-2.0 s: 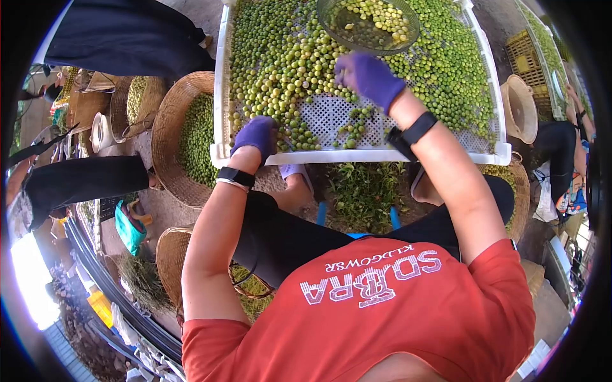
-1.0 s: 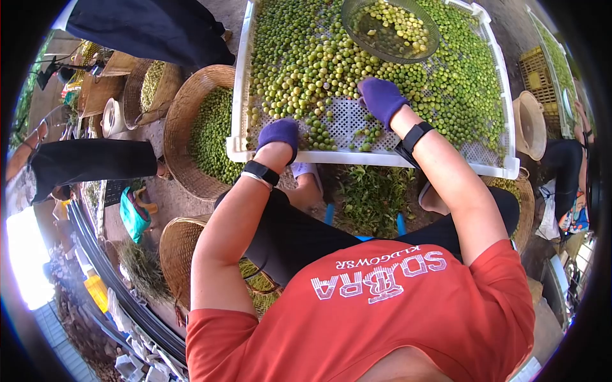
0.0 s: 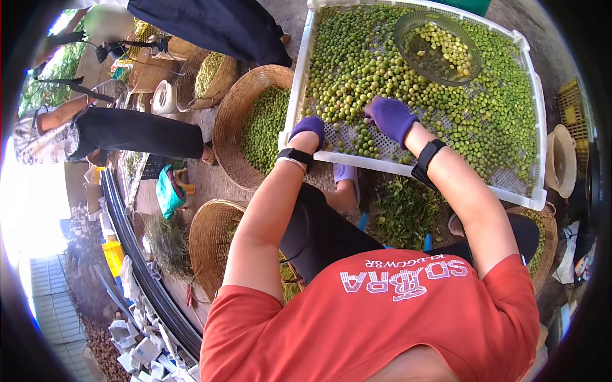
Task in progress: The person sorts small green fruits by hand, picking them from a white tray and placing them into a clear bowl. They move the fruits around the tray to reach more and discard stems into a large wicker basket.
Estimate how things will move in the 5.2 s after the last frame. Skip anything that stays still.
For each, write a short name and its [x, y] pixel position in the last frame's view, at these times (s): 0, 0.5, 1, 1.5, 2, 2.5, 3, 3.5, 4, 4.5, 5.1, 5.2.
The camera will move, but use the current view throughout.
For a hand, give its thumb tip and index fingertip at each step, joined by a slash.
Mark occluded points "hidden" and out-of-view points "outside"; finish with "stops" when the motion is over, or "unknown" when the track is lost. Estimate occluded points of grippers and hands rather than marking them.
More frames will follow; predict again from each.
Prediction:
left hand: [319, 134]/[319, 130] [317, 142]/[322, 137] [337, 142]/[337, 139] [313, 102]/[317, 99] [344, 141]/[348, 135] [350, 142]/[353, 138] [356, 107]/[358, 96] [351, 115]/[357, 110] [352, 103]/[353, 95] [363, 116]/[368, 113] [367, 124]/[369, 122] [365, 124]/[366, 122]
right hand: [372, 116]/[372, 113] [368, 124]/[366, 123] [370, 123]/[370, 122] [421, 62]/[419, 52] [396, 105]/[395, 106] [384, 108]/[384, 105] [378, 105]/[379, 100] [388, 106]/[387, 105] [392, 98]/[392, 95] [382, 102]/[381, 101] [384, 106]/[378, 100] [377, 111]/[371, 107]

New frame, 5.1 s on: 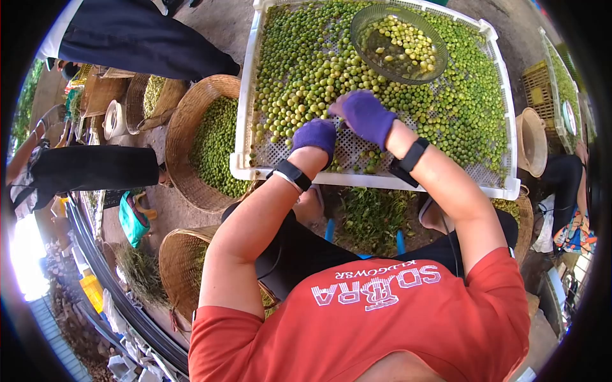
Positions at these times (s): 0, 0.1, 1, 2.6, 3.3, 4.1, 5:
left hand: [324, 136]/[326, 132] [322, 136]/[322, 133] [312, 107]/[317, 106] [354, 88]/[355, 86] [324, 116]/[323, 108] [369, 123]/[376, 118] [379, 118]/[390, 114]
right hand: [341, 114]/[334, 108] [335, 121]/[327, 116] [366, 174]/[366, 170] [376, 97]/[377, 93] [364, 117]/[364, 115] [403, 122]/[402, 120] [400, 117]/[400, 115]

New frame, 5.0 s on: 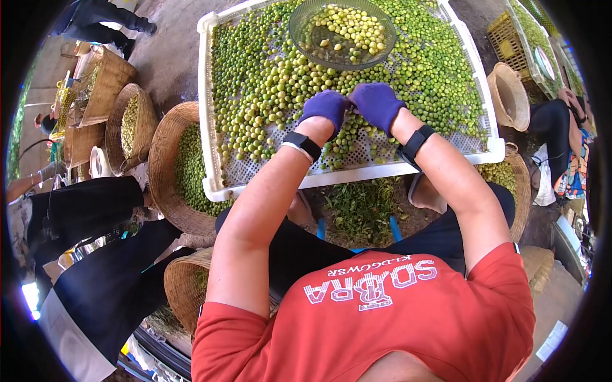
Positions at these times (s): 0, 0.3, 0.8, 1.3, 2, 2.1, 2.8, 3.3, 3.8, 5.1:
left hand: [335, 111]/[347, 104] [329, 114]/[333, 103] [334, 145]/[336, 141] [339, 147]/[345, 145] [302, 144]/[307, 130] [270, 130]/[270, 118] [273, 119]/[273, 111] [272, 134]/[275, 123] [273, 137]/[276, 130] [292, 122]/[290, 115]
right hand: [357, 105]/[357, 103] [363, 83]/[364, 73] [353, 133]/[354, 133] [348, 98]/[350, 88] [310, 108]/[310, 106] [304, 109]/[305, 107] [295, 96]/[291, 91] [310, 77]/[306, 68] [304, 112]/[302, 104] [331, 106]/[330, 105]

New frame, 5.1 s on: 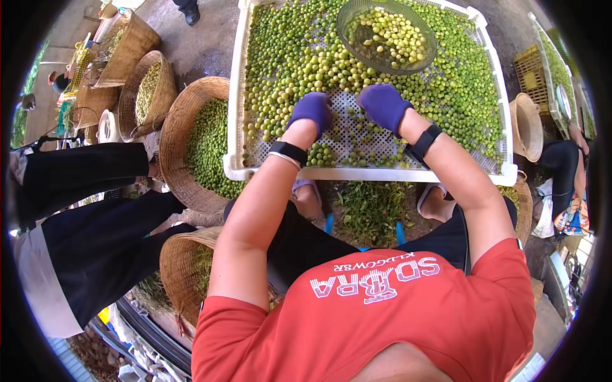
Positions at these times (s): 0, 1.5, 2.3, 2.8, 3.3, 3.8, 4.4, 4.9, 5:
handful of small yellow-green fruits: hidden hidden [299, 88] [313, 104] hidden hidden hidden hidden hidden
left hand: [327, 113]/[325, 105] [323, 112]/[321, 105] [293, 77]/[303, 79] [312, 101]/[318, 99] [323, 93]/[325, 86] [318, 93]/[319, 89] [326, 118]/[328, 113] [320, 123]/[322, 121] [322, 123]/[323, 120]
right hand: [368, 104]/[366, 103] [352, 97]/[350, 96] [325, 79]/[322, 78] [348, 64]/[339, 60] [348, 103]/[347, 104] [346, 89]/[344, 90] [353, 96]/[351, 93] [370, 65]/[365, 53] [376, 54]/[370, 36]

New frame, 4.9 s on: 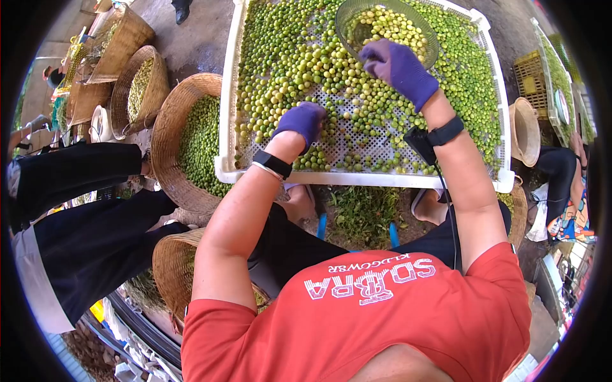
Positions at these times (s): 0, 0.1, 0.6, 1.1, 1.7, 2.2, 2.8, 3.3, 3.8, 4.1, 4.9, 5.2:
handful of small yellow-green fruits: hidden hidden [297, 104] [310, 101] [326, 99] hidden hidden hidden [340, 100] hidden hidden hidden
left hand: [315, 125]/[317, 123] [317, 125]/[318, 122] [299, 93]/[301, 96] [313, 111]/[315, 109] [331, 84]/[334, 86] [344, 119]/[344, 117] [350, 119]/[354, 111] [349, 130]/[349, 125] [348, 107]/[351, 100] [363, 105]/[366, 98] [342, 82]/[341, 79] [339, 94]/[339, 90]
right hand: [369, 67]/[364, 54] [376, 55]/[370, 37] [348, 99]/[345, 95] [359, 64]/[363, 53] [366, 113]/[366, 105] [361, 116]/[361, 112] [362, 97]/[358, 92] [391, 56]/[391, 44] [385, 96]/[386, 92] [376, 99]/[376, 91] [390, 62]/[390, 53] [362, 94]/[359, 93]

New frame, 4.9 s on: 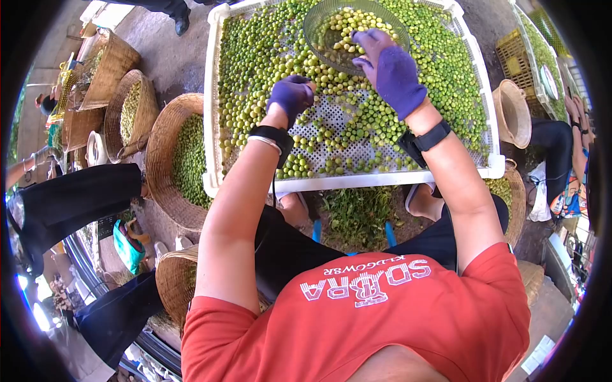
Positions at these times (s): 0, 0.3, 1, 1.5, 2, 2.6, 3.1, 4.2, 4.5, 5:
handful of small yellow-green fruits: hidden hidden [305, 91] [337, 50] hidden hidden hidden hidden hidden hidden
left hand: [314, 89]/[314, 86] [314, 101]/[314, 97] [311, 75]/[312, 78] [341, 49]/[337, 43] [319, 50]/[314, 37] [309, 139]/[309, 127] [303, 144]/[303, 145] [301, 138]/[298, 123] [305, 148]/[310, 131] [310, 145]/[313, 138]
right hand: [354, 63]/[353, 54] [336, 98]/[334, 97] [354, 91]/[355, 91] [361, 90]/[362, 93] [352, 96]/[353, 92] [360, 196]/[357, 191] [442, 108]/[438, 99] [352, 124]/[342, 121] [353, 124]/[349, 119] [384, 112]/[381, 113]

